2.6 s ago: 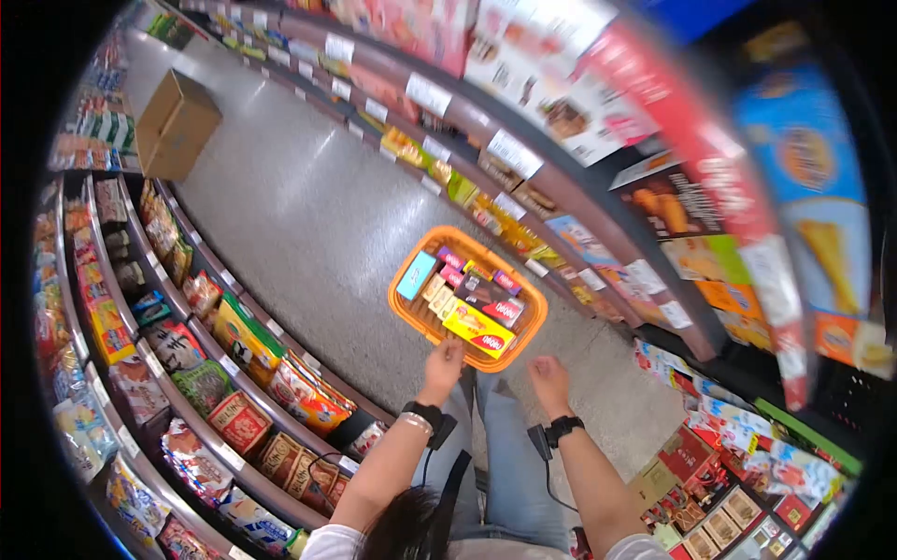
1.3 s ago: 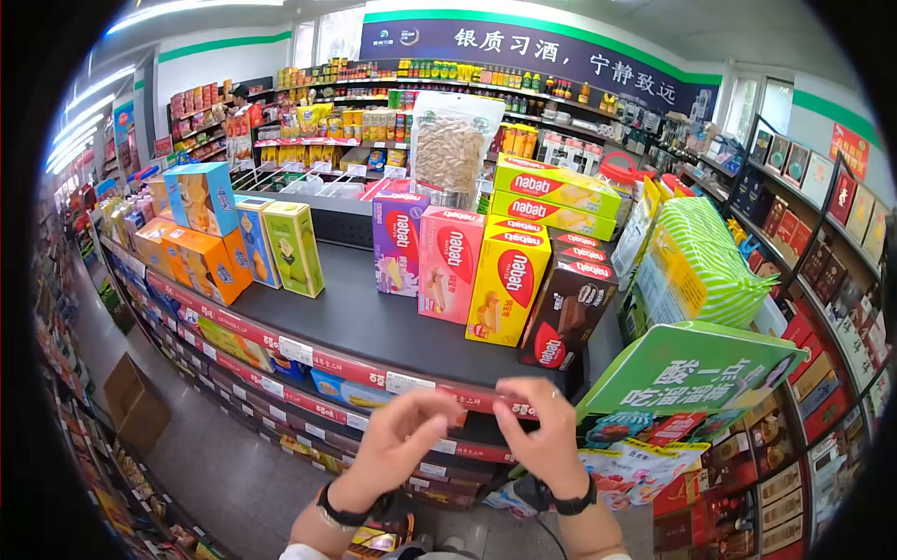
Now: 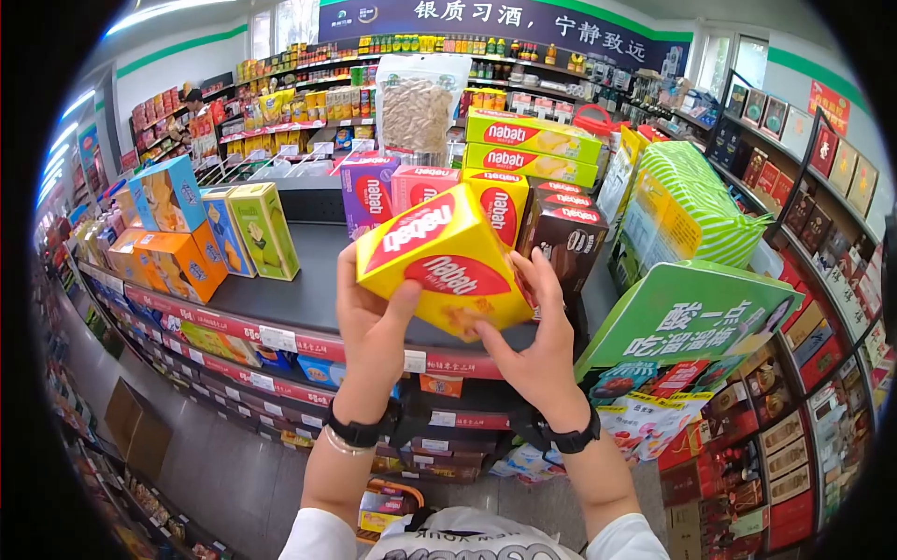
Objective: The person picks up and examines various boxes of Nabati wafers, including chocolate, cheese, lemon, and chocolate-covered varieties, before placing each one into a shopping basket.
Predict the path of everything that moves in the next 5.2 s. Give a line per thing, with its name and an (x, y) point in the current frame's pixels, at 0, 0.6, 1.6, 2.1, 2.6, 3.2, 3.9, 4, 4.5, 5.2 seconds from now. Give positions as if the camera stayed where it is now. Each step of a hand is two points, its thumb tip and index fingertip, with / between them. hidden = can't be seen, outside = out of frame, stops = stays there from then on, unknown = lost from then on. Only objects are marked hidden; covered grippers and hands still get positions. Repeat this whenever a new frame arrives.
yellow Nabati cheese wafer box: (444, 266) (441, 419) (440, 453) (429, 445) (430, 447) (402, 460) (344, 521) (339, 530) (367, 525) (385, 523)
left hand: (417, 280)/(380, 237) (384, 412)/(376, 385) (344, 403)/(408, 414) (363, 433)/(374, 407) (353, 435)/(368, 409) (339, 453)/(347, 433) (296, 504)/(327, 518) (295, 510)/(324, 523) (345, 520)/(347, 520) (361, 526)/(361, 526)
right hand: (484, 324)/(533, 252) (492, 430)/(513, 379) (461, 470)/(462, 409) (477, 472)/(484, 416) (490, 478)/(506, 430) (460, 485)/(457, 427) (378, 536)/(380, 513) (368, 542)/(372, 520) (386, 527)/(393, 521) (395, 524)/(403, 516)

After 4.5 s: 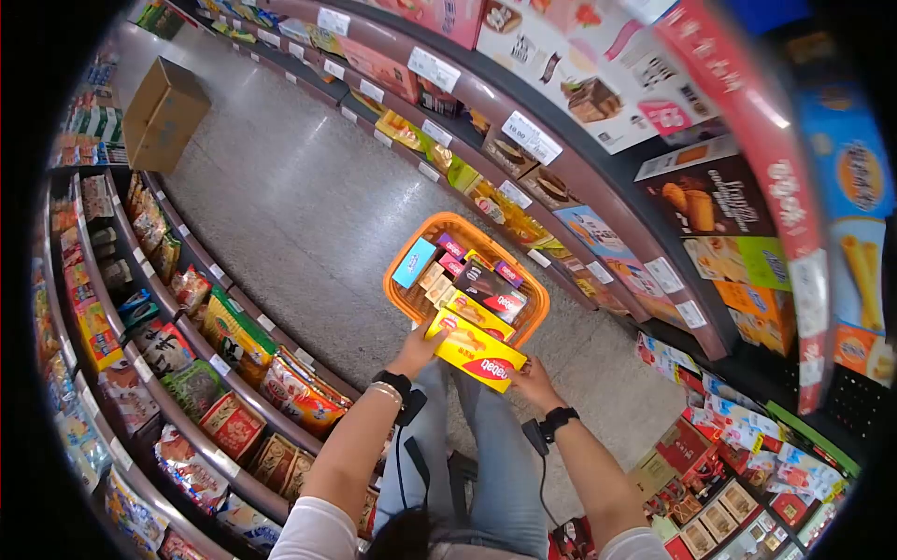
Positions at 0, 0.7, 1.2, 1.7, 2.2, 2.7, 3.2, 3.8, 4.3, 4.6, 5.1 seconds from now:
yellow Nabati cheese wafer box: (475, 350) (481, 327) stops
left hand: (445, 331)/(443, 324) (450, 326)/(446, 321) (507, 394)/(511, 387) unknown
right hand: (505, 369)/(516, 356) (506, 352)/(521, 341) (659, 477)/(662, 465) unknown

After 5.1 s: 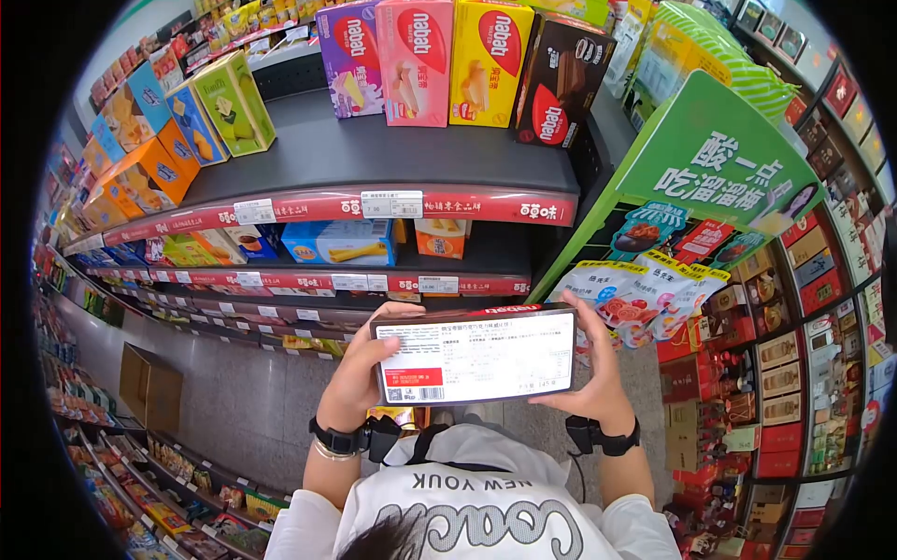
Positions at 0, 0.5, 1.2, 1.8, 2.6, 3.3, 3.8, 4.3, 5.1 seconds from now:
brown Nabati chocolate wafer box: (474, 357) (477, 355) (475, 347) (359, 399) (322, 429) (382, 393) stops
left hand: (397, 339)/(418, 311) (378, 321)/(414, 309) (387, 314)/(409, 298) (288, 382)/(305, 383) (295, 430)/(288, 419) (363, 393)/(353, 386) (354, 406)/(345, 396) (314, 423)/(312, 421) (433, 229)/(432, 206)
right hand: (530, 397)/(572, 302) (534, 399)/(581, 305) (534, 385)/(574, 308) (420, 444)/(387, 396) (335, 428)/(344, 406) (394, 393)/(401, 389) (396, 396)/(395, 388) (370, 418)/(372, 409) (485, 203)/(488, 178)

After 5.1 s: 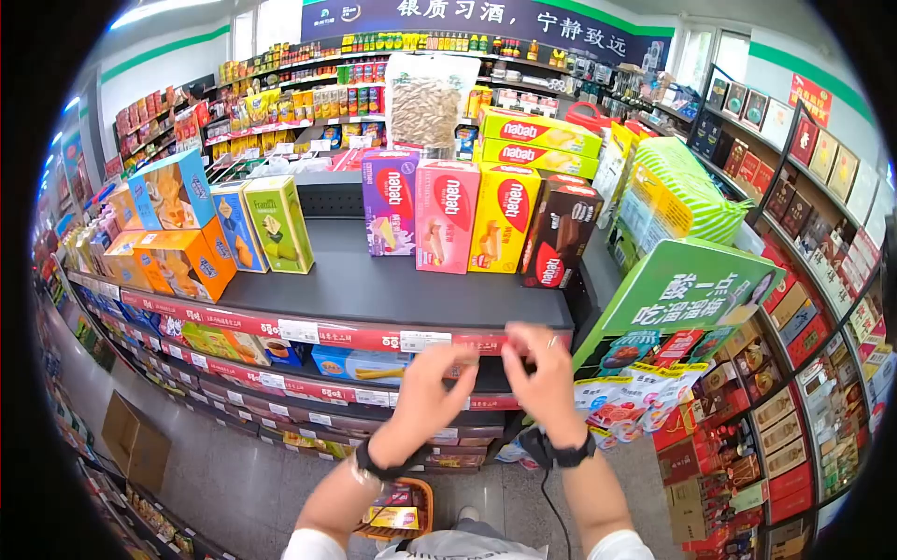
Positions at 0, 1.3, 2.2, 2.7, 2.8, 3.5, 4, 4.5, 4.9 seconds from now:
brown Nabati chocolate wafer box: (562, 238) (463, 275) (385, 456) (374, 471) (373, 471) (323, 504) (352, 535) (355, 517) (361, 509)
left hand: (473, 370)/(473, 354) (412, 279)/(390, 236) (317, 452)/(314, 416) (304, 471)/(294, 430) (304, 472)/(294, 432) (270, 481)/(294, 476) (334, 532)/(333, 530) (339, 522)/(339, 524) (352, 519)/(348, 524)
right hand: (510, 351)/(512, 333) (522, 325)/(555, 286) (444, 468)/(437, 465) (415, 502)/(435, 442) (416, 503)/(439, 437) (333, 527)/(321, 521) (342, 526)/(343, 508) (352, 502)/(356, 490) (355, 496)/(357, 486)

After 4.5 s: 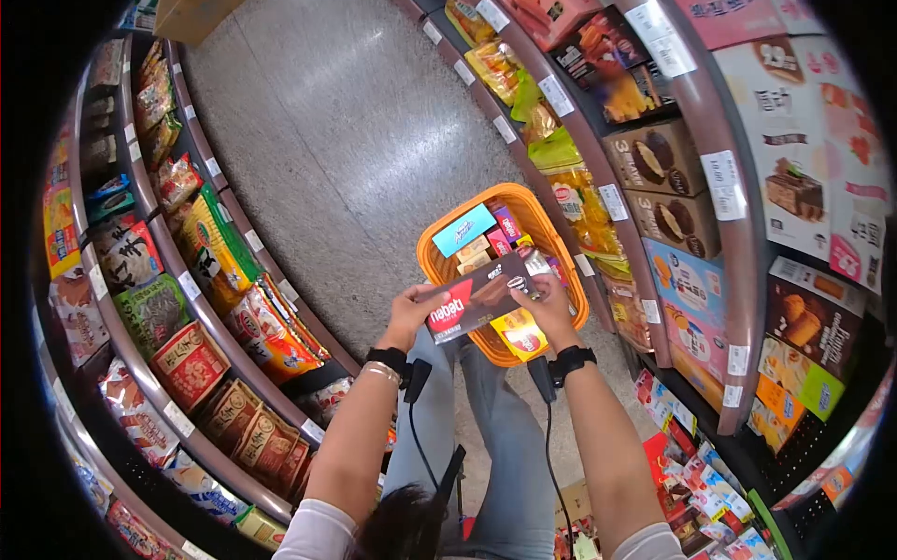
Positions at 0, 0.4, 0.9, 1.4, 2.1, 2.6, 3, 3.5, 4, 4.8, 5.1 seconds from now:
brown Nabati chocolate wafer box: (476, 297) (482, 265) stops
left hand: (447, 296)/(438, 286) (457, 274)/(439, 265) (459, 270)/(437, 252) (459, 263)/(442, 255) (463, 278)/(447, 267) (510, 449)/(514, 442) unknown
right hand: (512, 292)/(533, 271) (510, 259)/(524, 243) (517, 251)/(522, 237) (517, 241)/(518, 233) (527, 268)/(534, 257) (647, 542)/(655, 527) unknown

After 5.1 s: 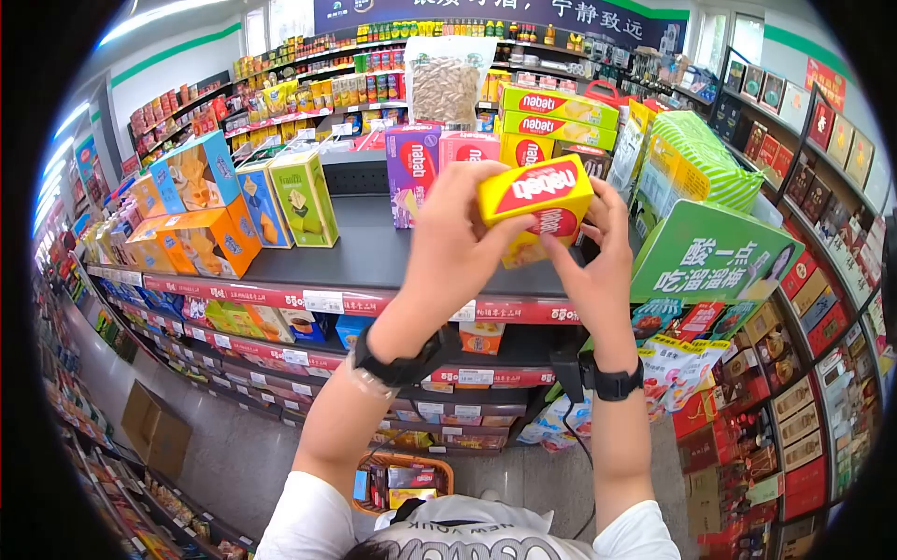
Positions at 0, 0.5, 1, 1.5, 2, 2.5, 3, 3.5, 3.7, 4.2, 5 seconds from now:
yellow Nabati cheese wafer box: (535, 207) (395, 415) (390, 448) (364, 445) (350, 399) (358, 421) (346, 432) (318, 456) (308, 465) (341, 513) (347, 495)
left hand: (522, 216)/(500, 172) (327, 405)/(328, 390) (325, 457)/(328, 444) (300, 438)/(307, 412) (311, 458)/(324, 412) (279, 423)/(288, 410) (262, 435)/(275, 421) (241, 467)/(250, 445) (237, 477)/(243, 452) (298, 495)/(319, 495) (297, 514)/(295, 497)
right hand: (548, 236)/(591, 183) (451, 446)/(458, 415) (428, 449)/(434, 409) (412, 460)/(395, 446) (348, 470)/(331, 457) (401, 420)/(404, 378) (383, 435)/(387, 393) (339, 448)/(343, 419) (325, 452)/(330, 427) (336, 510)/(319, 494) (348, 469)/(355, 459)

